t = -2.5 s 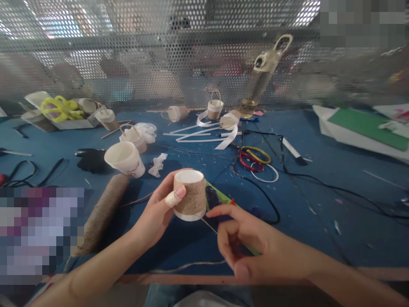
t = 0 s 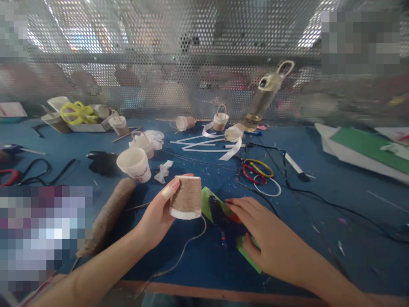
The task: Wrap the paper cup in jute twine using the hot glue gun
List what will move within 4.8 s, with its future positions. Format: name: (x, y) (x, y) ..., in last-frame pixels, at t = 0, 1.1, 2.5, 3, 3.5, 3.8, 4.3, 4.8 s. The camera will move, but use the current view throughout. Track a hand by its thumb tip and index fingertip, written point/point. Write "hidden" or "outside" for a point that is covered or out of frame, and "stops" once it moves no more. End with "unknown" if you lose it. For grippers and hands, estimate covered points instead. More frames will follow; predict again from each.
twine-wrapped paper cup: (186, 198) (182, 189) (192, 203) stops
blue hot glue gun: (224, 218) (248, 210) (263, 254) (264, 253) (262, 256) (263, 256) (263, 252) (264, 252)
left hand: (179, 178)/(191, 176) (173, 173)/(185, 173) (188, 188)/(193, 178) (187, 188)/(191, 177) (194, 194)/(193, 178) (191, 192)/(192, 178) (186, 188)/(192, 176) (185, 187)/(194, 177)
right hand: (246, 232)/(225, 209) (250, 221)/(242, 205) (248, 227)/(262, 244) (253, 226)/(266, 243) (251, 225)/(262, 246) (252, 226)/(262, 245) (256, 229)/(266, 244) (253, 233)/(265, 245)

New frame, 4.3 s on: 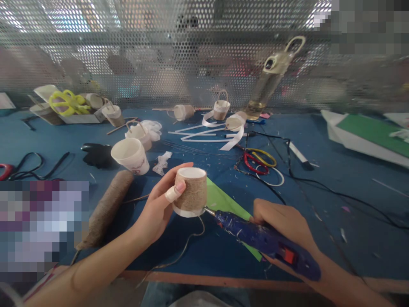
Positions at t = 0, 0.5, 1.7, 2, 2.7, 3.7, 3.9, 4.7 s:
twine-wrapped paper cup: (190, 193) (190, 193) (192, 193) (197, 197) (198, 196) (197, 191) (198, 193) (201, 199)
blue hot glue gun: (266, 241) (266, 242) (225, 212) (228, 210) stops
strand of jute twine: (194, 235) (194, 235) (194, 235) (212, 250) (221, 237) (220, 216) (221, 216) (222, 221)
left hand: (184, 179)/(191, 166) (183, 178)/(193, 167) (186, 179)/(192, 166) (195, 189)/(197, 170) (198, 187)/(197, 166) (192, 176)/(197, 164) (194, 176)/(199, 167) (195, 182)/(203, 171)
right hand: (259, 219)/(269, 234) (255, 223)/(267, 235) (224, 263)/(219, 218) outside/(233, 260) outside/(240, 272) (223, 213)/(226, 218) (223, 213)/(228, 220) (222, 216)/(229, 223)

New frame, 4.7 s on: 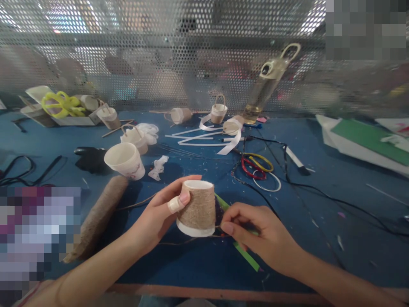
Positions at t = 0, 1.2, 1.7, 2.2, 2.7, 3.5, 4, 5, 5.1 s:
twine-wrapped paper cup: (197, 208) (202, 212) (197, 208) (180, 195) (180, 190) (175, 184) (180, 196) (182, 199) (182, 199)
blue hot glue gun: (222, 219) (222, 219) (222, 219) (220, 216) (224, 218) (243, 207) (268, 241) (264, 251) (264, 251)
strand of jute twine: (219, 230) (226, 226) (218, 230) (198, 232) stops
left hand: (190, 191)/(199, 178) (194, 197)/(201, 182) (188, 191)/(197, 179) (174, 179)/(183, 168) (166, 173)/(180, 166) (162, 169)/(175, 164) (170, 178)/(178, 166) (183, 187)/(182, 172) (184, 188)/(182, 173)
right hand: (218, 227)/(225, 233) (228, 221)/(230, 229) (219, 231)/(220, 236) (241, 214)/(225, 203) (247, 228)/(231, 219) (249, 211)/(241, 206) (243, 226)/(258, 237) (253, 221)/(262, 236) (253, 221)/(263, 237)

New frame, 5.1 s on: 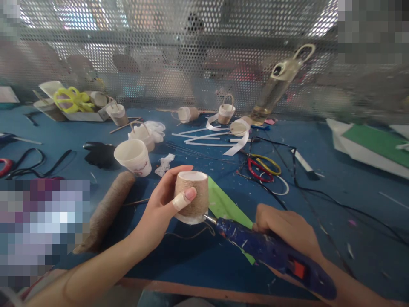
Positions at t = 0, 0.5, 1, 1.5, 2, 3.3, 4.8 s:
twine-wrapped paper cup: (192, 197) (193, 199) (191, 197) (189, 196) (193, 196) (206, 209) (201, 203)
blue hot glue gun: (275, 254) (274, 258) (274, 249) (261, 229) (233, 215) stops
strand of jute twine: (209, 229) (209, 229) (209, 229) (209, 229) (209, 229) (229, 230) (231, 231)
left hand: (194, 186)/(192, 171) (194, 190)/(193, 173) (191, 184)/(192, 170) (183, 180)/(189, 169) (192, 184)/(191, 169) (207, 198)/(208, 181) (204, 194)/(200, 179)
right hand: (262, 224)/(273, 240) (260, 224)/(270, 242) (258, 230)/(272, 241) (251, 222)/(257, 225) (236, 287)/(230, 250) (230, 223)/(233, 231) (236, 230)/(240, 237)

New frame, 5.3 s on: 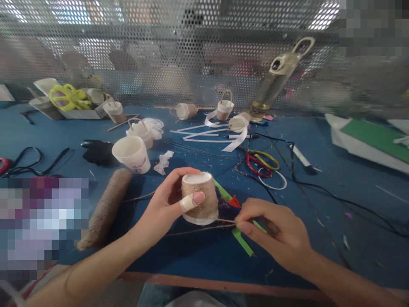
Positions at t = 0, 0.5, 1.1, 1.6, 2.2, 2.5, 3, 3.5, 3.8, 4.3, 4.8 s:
twine-wrapped paper cup: (199, 199) (204, 204) (207, 209) (202, 196) (205, 204) (207, 207) (209, 211) (211, 214) (208, 206) (199, 205) (191, 203)
strand of jute twine: (229, 222) (229, 219) (230, 220) (227, 228) (233, 223) (232, 221) (233, 220) (233, 222) (230, 222) (224, 220) (194, 244)
left hand: (203, 194)/(199, 177) (205, 195)/(203, 180) (209, 200)/(208, 184) (204, 192)/(199, 175) (207, 199)/(204, 180) (205, 199)/(206, 181) (208, 203)/(210, 183) (211, 209)/(214, 187) (202, 193)/(207, 181) (200, 193)/(201, 177) (190, 185)/(194, 170)
right hand: (237, 221)/(239, 228) (233, 215)/(237, 226) (231, 214)/(234, 225) (234, 231)/(234, 237) (240, 221)/(241, 227) (236, 215)/(241, 226) (232, 216)/(237, 227) (232, 217)/(237, 227) (230, 219)/(233, 226) (228, 224)/(226, 222) (224, 183)/(217, 181)

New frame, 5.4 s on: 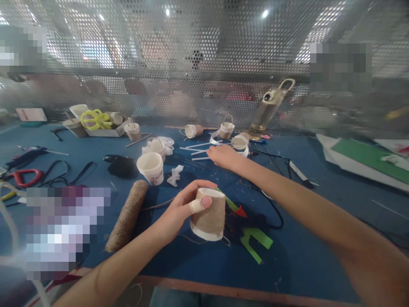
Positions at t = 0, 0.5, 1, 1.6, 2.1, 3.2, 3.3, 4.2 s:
twine-wrapped paper cup: (208, 214) (206, 203) (200, 204) (197, 201) stops
blue hot glue gun: (238, 219) (238, 219) (238, 219) (236, 216) (236, 214) (255, 184) (255, 184) (259, 198)
translucent hot glue stick: (211, 158) (254, 180) (250, 204) (194, 208) (198, 230) (207, 218) (207, 218) (203, 227)
left hand: (211, 196)/(215, 188) (211, 195)/(212, 185) (214, 207)/(216, 201) (204, 195)/(218, 196) (218, 207)/(230, 211) (225, 217)/(222, 219) (225, 216)/(223, 219) (225, 216)/(226, 225)
right hand: (210, 162)/(207, 154) (249, 179)/(241, 179) (244, 205)/(236, 210) unknown

